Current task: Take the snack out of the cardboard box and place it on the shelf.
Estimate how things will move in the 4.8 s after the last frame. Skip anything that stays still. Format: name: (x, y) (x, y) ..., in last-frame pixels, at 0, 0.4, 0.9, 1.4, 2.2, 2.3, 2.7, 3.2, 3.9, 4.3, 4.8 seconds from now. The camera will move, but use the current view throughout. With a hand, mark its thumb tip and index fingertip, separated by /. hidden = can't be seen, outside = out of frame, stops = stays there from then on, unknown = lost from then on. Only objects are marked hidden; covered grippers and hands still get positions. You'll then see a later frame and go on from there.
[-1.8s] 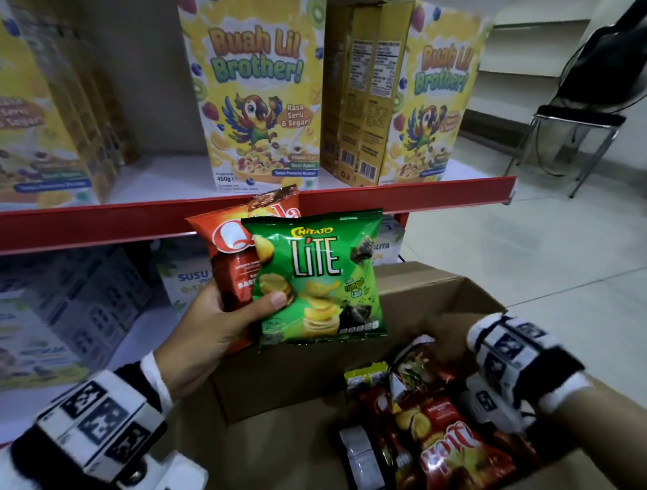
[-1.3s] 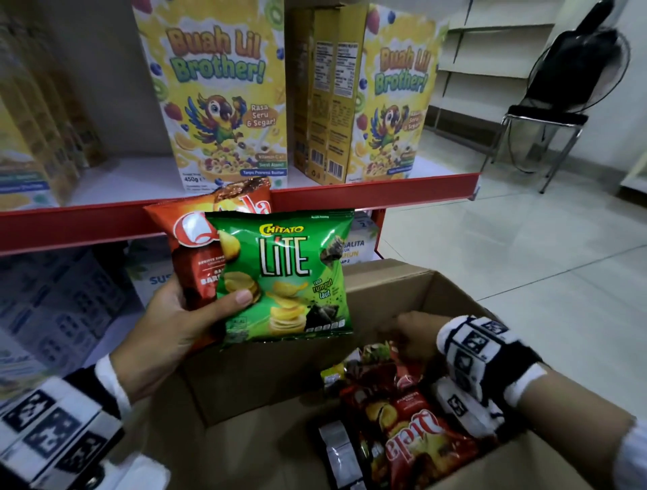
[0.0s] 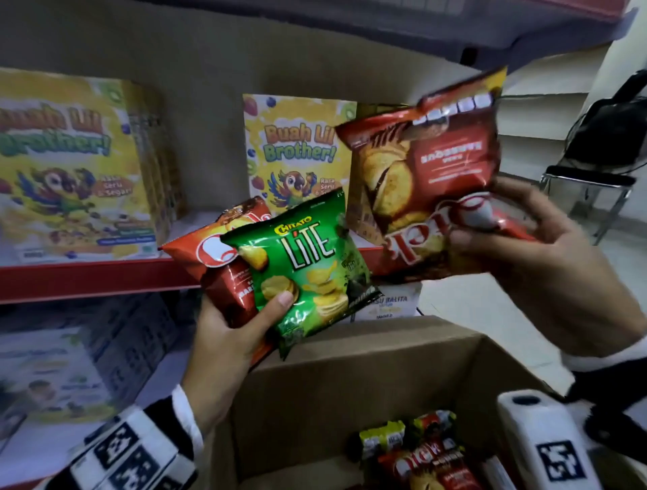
green Chitato Lite bag: (303, 268) (300, 271) (317, 275) (313, 277) (309, 261) (310, 262) (297, 190) (342, 90) hidden hidden hidden
red Qtela chip bag: (224, 271) (234, 274) (249, 278) (253, 280) (245, 263) (244, 255) (225, 186) (243, 54) hidden hidden hidden
red Qtela chip bag: (435, 182) (398, 287) (386, 328) (397, 307) (414, 254) (410, 245) (383, 147) outside hidden hidden hidden
left hand: (285, 309)/(261, 264) (288, 318)/(271, 269) (298, 327)/(280, 276) (304, 325)/(273, 275) (299, 302)/(272, 250) (313, 294)/(270, 242) (292, 204)/(243, 186) (355, 6)/(268, 56) unknown
right hand: (474, 255)/(468, 186) (458, 249)/(431, 238) (444, 315)/(395, 279) (451, 252)/(436, 226) (441, 270)/(476, 149) (426, 259)/(432, 176) (412, 187)/(406, 151) outside unknown

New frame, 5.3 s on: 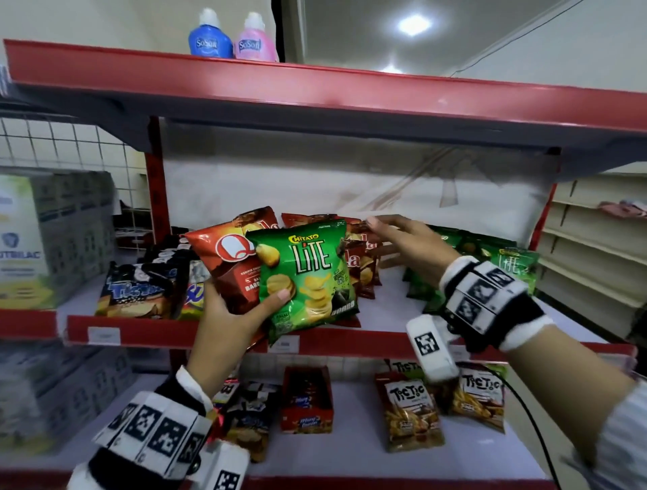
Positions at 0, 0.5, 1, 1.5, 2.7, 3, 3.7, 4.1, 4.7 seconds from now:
green Chitato Lite bag: (307, 277) (499, 263) (506, 302) (504, 299) (504, 299) (504, 299) hidden hidden hidden
red Qtela chip bag: (235, 265) (346, 283) (367, 293) (375, 279) (378, 291) (378, 291) hidden hidden hidden
left hand: (284, 299)/(245, 260) (374, 305)/(332, 263) (387, 317)/(353, 275) (379, 307)/(341, 275) (349, 363)/(357, 364) (366, 433)/(373, 433) outside outside outside
right hand: (361, 227)/(372, 224) (506, 265)/(522, 243) (511, 287)/(549, 266) (389, 287)/(400, 244) (395, 315)/(398, 315) (400, 420)/(401, 423) outside outside outside

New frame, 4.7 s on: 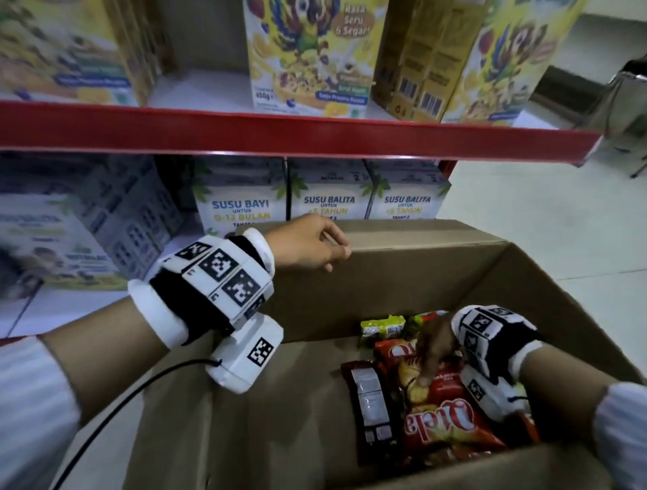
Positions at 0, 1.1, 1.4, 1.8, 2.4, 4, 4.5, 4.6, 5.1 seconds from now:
red Qtela chip bag: (435, 402) (403, 214) (419, 201) (364, 191) (371, 206) (282, 70) (243, 96) (237, 105) (219, 103)
red Qtela chip bag: hidden (443, 382) (443, 382) (443, 382) (442, 393) (411, 131) (336, 171) (331, 179) (314, 175)
red Qtela chip bag: hidden hidden hidden hidden hidden (504, 411) (504, 411) (504, 411) (442, 334)
left hand: (353, 248)/(352, 247) (371, 194)/(369, 113) (391, 220)/(372, 172) (344, 199)/(341, 164) (351, 206)/(349, 169) (363, 159)/(330, 100) (306, 178)/(295, 126) (301, 185)/(291, 134) (292, 182)/(283, 130)
right hand: (420, 384)/(419, 374) (424, 228)/(411, 182) (436, 218)/(429, 179) (422, 343)/(422, 330) (400, 323)/(431, 342) (410, 112)/(410, 73) unknown

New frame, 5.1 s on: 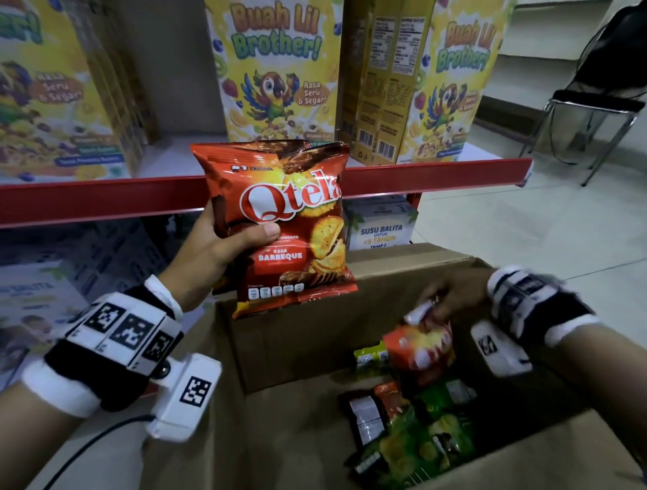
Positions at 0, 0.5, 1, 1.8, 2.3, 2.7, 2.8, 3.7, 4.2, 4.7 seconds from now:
red Qtela chip bag: (210, 182) (221, 180) (218, 172) (208, 142) (204, 108) outside outside hidden hidden hidden
red Qtela chip bag: (288, 228) (295, 219) (284, 209) (282, 169) (279, 133) outside hidden hidden hidden hidden
red Qtela chip bag: (421, 349) (416, 105) (388, 160) (392, 100) (352, 53) hidden hidden hidden hidden hidden
left hand: (273, 230)/(262, 186) (298, 223)/(270, 179) (293, 199)/(271, 161) (292, 167)/(257, 129) (284, 133)/(252, 104) outside outside unknown
right hand: (433, 330)/(418, 322) (471, 78)/(457, 74) (414, 189)/(381, 103) (422, 128)/(377, 101) (392, 88)/(369, 72) outside outside unknown

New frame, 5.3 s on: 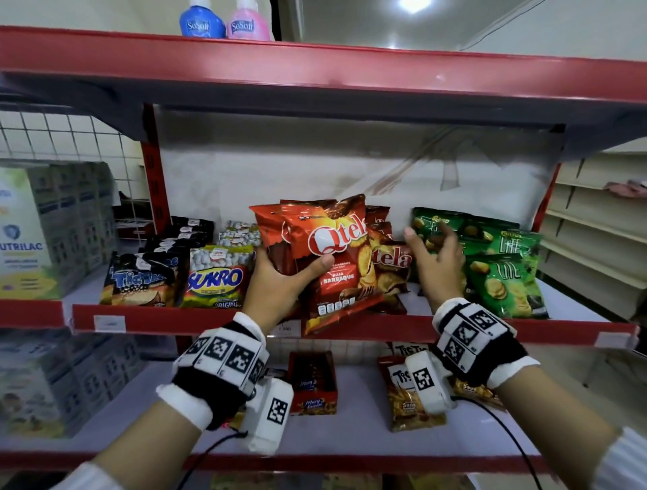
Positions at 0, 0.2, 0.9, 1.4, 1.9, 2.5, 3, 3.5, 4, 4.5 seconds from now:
red Qtela chip bag: (273, 240) (287, 237) (311, 263) (314, 258) (312, 261) (316, 262) (313, 261) (314, 263) (302, 266) (302, 266)
red Qtela chip bag: (334, 265) (347, 268) (394, 268) (384, 264) (385, 267) (384, 267) (386, 266) (386, 264) (376, 265) (376, 265)
left hand: (332, 260)/(288, 232) (345, 262)/(295, 230) (321, 264)/(290, 243) (319, 258)/(285, 240) (317, 266)/(270, 234) (322, 283)/(282, 246) (318, 303)/(293, 272) (309, 285)/(281, 251) (348, 365)/(339, 352) (362, 475)/(363, 455)
right hand: (400, 230)/(429, 220) (362, 257)/(378, 219) (393, 266)/(432, 244) (381, 262)/(415, 242) (377, 268)/(414, 252) (406, 263)/(448, 247) (407, 295)/(433, 272) (387, 285)/(427, 254) (431, 344)/(443, 323) (413, 482)/(408, 459)

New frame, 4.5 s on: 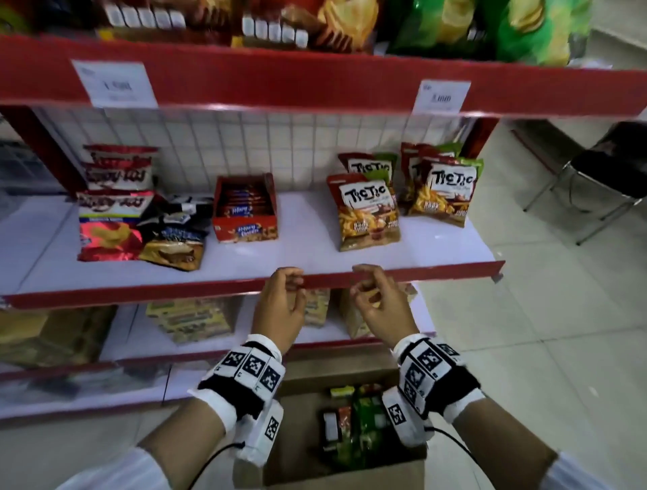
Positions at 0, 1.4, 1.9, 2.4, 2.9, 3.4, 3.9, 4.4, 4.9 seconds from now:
green Chitato Lite bag: (359, 450) (341, 459) (320, 432) (307, 428) (298, 421) (295, 416) (291, 420) (284, 423) (279, 438)
red Qtela chip bag: (336, 426) (336, 426) (336, 426) (336, 426) (336, 426) (336, 426) (335, 432) (347, 387) (315, 375)
left hand: (300, 294)/(301, 276) (319, 389)/(320, 384) (319, 398)/(313, 381) (310, 404)/(312, 384) (303, 388)/(301, 383) (298, 388)/(296, 384) (295, 382)/(290, 385) (291, 373)/(293, 369) (280, 370)/(298, 362)
right hand: (355, 296)/(352, 275) (326, 451)/(319, 437) (335, 404)/(334, 393) (334, 397)/(332, 383) (320, 418)/(318, 399) unknown

